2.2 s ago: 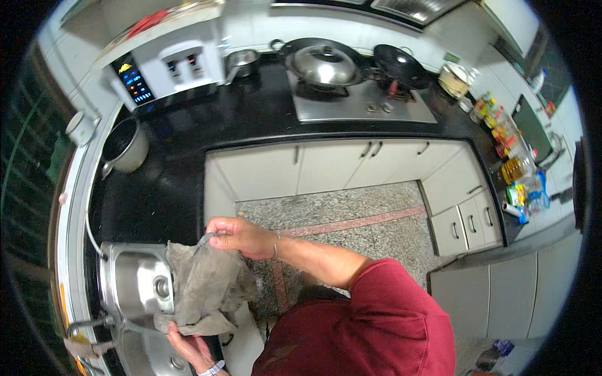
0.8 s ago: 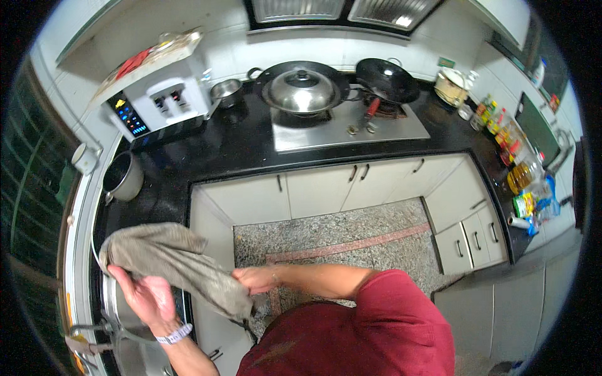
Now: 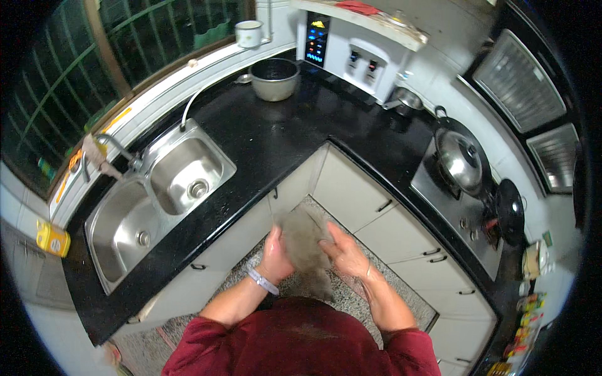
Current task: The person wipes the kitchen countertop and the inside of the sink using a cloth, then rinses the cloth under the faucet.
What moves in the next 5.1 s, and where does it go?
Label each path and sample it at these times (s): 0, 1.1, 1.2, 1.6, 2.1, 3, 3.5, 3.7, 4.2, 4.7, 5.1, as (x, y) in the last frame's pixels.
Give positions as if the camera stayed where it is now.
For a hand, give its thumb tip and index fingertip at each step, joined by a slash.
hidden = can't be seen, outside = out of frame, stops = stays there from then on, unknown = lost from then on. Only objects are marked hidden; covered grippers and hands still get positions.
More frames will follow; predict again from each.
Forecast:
grey-brown cleaning cloth: (306, 246) (289, 139) (276, 142) (280, 150) (230, 126) (260, 161) (263, 157) (295, 136) (341, 133) (230, 204) (185, 244)
left hand: (277, 219)/(308, 219) (227, 134)/(211, 126) (228, 162)/(219, 153) (211, 204)/(213, 203) (208, 205)/(210, 205) (211, 237)/(213, 237) (224, 226)/(226, 226) (238, 219)/(239, 219) (256, 241)/(257, 239) (220, 303)/(220, 299) (209, 335)/(211, 333)
right hand: (320, 247)/(321, 224) (335, 86)/(346, 73) (306, 116)/(317, 98) (264, 146)/(273, 130) (203, 126)/(206, 113) (244, 176)/(244, 156) (245, 158)/(242, 143) (289, 124)/(289, 113) (330, 132)/(329, 118) (212, 234)/(200, 211) (161, 262)/(161, 250)

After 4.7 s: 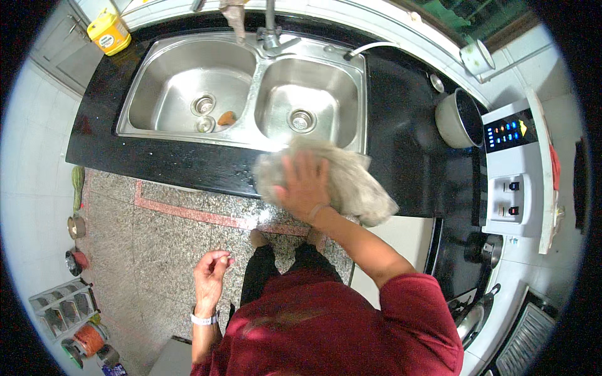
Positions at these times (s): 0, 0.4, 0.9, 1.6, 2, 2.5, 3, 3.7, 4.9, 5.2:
grey-brown cleaning cloth: (325, 183) (241, 165) (336, 176) (376, 56) (374, 26) (329, 6) (373, 24) (340, 44) (356, 141) (255, 143)
left hand: (224, 259)/(227, 255) (185, 269)/(188, 267) (197, 250)/(199, 249) (188, 208)/(191, 210) (178, 222)/(178, 221) (187, 181)/(190, 184) (182, 165)/(184, 167) (179, 173)/(181, 176) (160, 219)/(163, 216) (141, 235)/(144, 232)
right hand: (278, 189)/(290, 156) (199, 159)/(210, 144) (342, 156)/(349, 154) (423, 49)/(411, 43) (364, 21)/(379, 21) (338, 2)/outside (373, 15)/(372, 3) (325, 50)/(316, 44) (341, 149)/(347, 146) (253, 178)/(255, 164)

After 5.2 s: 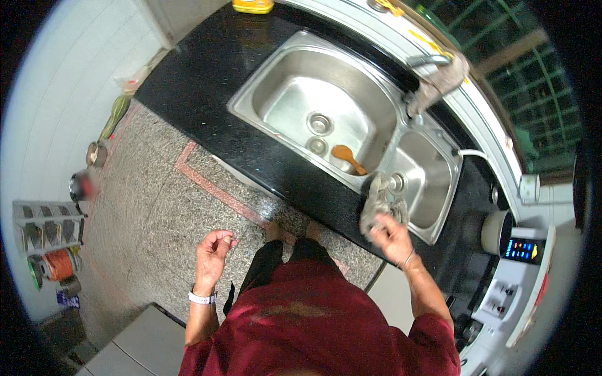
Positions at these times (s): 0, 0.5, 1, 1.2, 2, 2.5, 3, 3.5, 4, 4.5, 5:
grey-brown cleaning cloth: (384, 205) (334, 190) (222, 126) (193, 102) (211, 57) (240, 21) (230, 47) (295, 28) (372, 88) (323, 24) (328, 45)
left hand: (228, 238)/(232, 235) (219, 233)/(222, 231) (189, 210)/(193, 209) (163, 189)/(166, 188) (133, 128)/(134, 126) (152, 92)/(149, 94) (152, 91)/(149, 96) (143, 90)/(142, 100) stops
right hand: (372, 234)/(374, 220) (313, 228)/(294, 212) (201, 158)/(185, 148) (164, 133)/(154, 124) (191, 77)/(191, 63) (220, 15)/(230, 6) (209, 62)/(213, 49) (277, 25)/(282, 19) (394, 82)/(398, 88) (298, 10)/(306, 3) (320, 58)/(329, 47)

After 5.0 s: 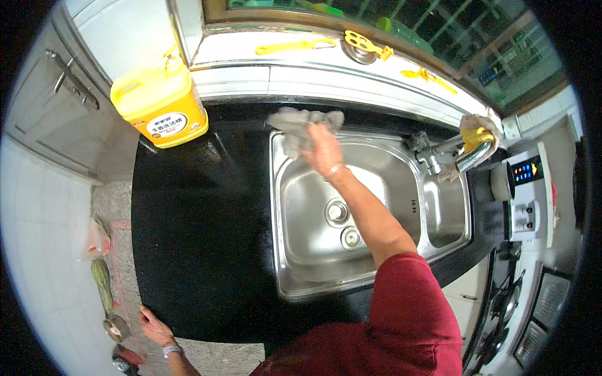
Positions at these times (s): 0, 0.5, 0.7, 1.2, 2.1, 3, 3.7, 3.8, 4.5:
grey-brown cleaning cloth: (303, 127) (280, 137) (279, 162) (285, 247) (264, 299) (163, 220) (277, 285) (273, 272) (298, 270)
right hand: (304, 150)/(307, 130) (282, 135)/(290, 124) (284, 165)/(289, 154) (282, 233)/(269, 225) (261, 317)/(245, 317) (158, 248)/(143, 221) (268, 282)/(256, 274) (266, 266)/(258, 256) (287, 283)/(292, 277)

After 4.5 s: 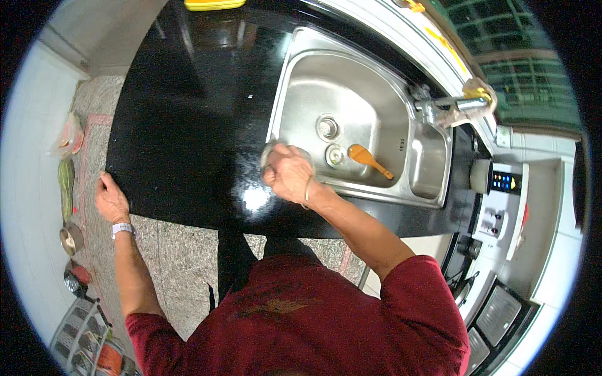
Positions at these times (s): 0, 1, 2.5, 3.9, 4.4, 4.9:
grey-brown cleaning cloth: (284, 158) (379, 157) (377, 75) (294, 75) (281, 159) (388, 178)
left hand: (104, 171)/(107, 178) (103, 169)/(106, 176) (88, 192)/(86, 194) (101, 176)/(103, 184) (100, 168)/(100, 172) (114, 231)/(100, 227)
right hand: (270, 169)/(275, 165) (396, 137)/(390, 145) (376, 87)/(378, 78) (283, 91)/(288, 86) (299, 180)/(296, 175) (393, 196)/(390, 191)

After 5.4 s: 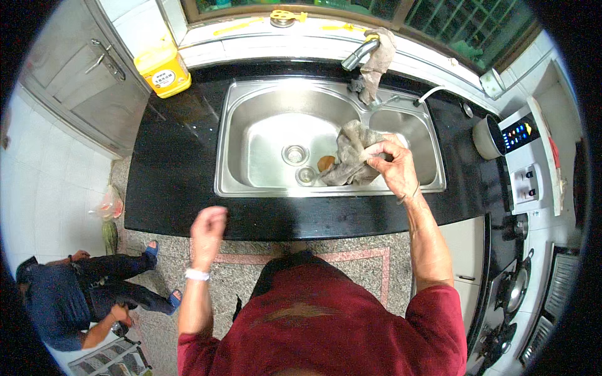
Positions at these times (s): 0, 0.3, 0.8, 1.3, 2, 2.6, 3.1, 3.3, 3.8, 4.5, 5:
grey-brown cleaning cloth: (353, 157) (317, 163) (291, 173) (297, 139) (308, 152) (319, 142) (307, 147) (300, 151) (315, 145) (302, 155) (283, 145)
left hand: (223, 217)/(222, 209) (328, 207)/(309, 161) (299, 177)/(299, 157) (327, 163)/(302, 134) (328, 145)/(318, 147) (307, 124)/(335, 134) (321, 139)/(314, 141) (311, 145)/(303, 149) (324, 124)/(334, 145) (318, 157)/(311, 153) (256, 138)/(274, 131)
right hand: (371, 162)/(369, 154) (332, 155)/(332, 146) (323, 183)/(321, 144) (306, 136)/(304, 119) (289, 117)/(283, 116) (328, 96)/(313, 94) (284, 121)/(281, 125) (285, 131)/(285, 131) (320, 100)/(308, 102) (279, 129)/(276, 133) (262, 131)/(256, 130)

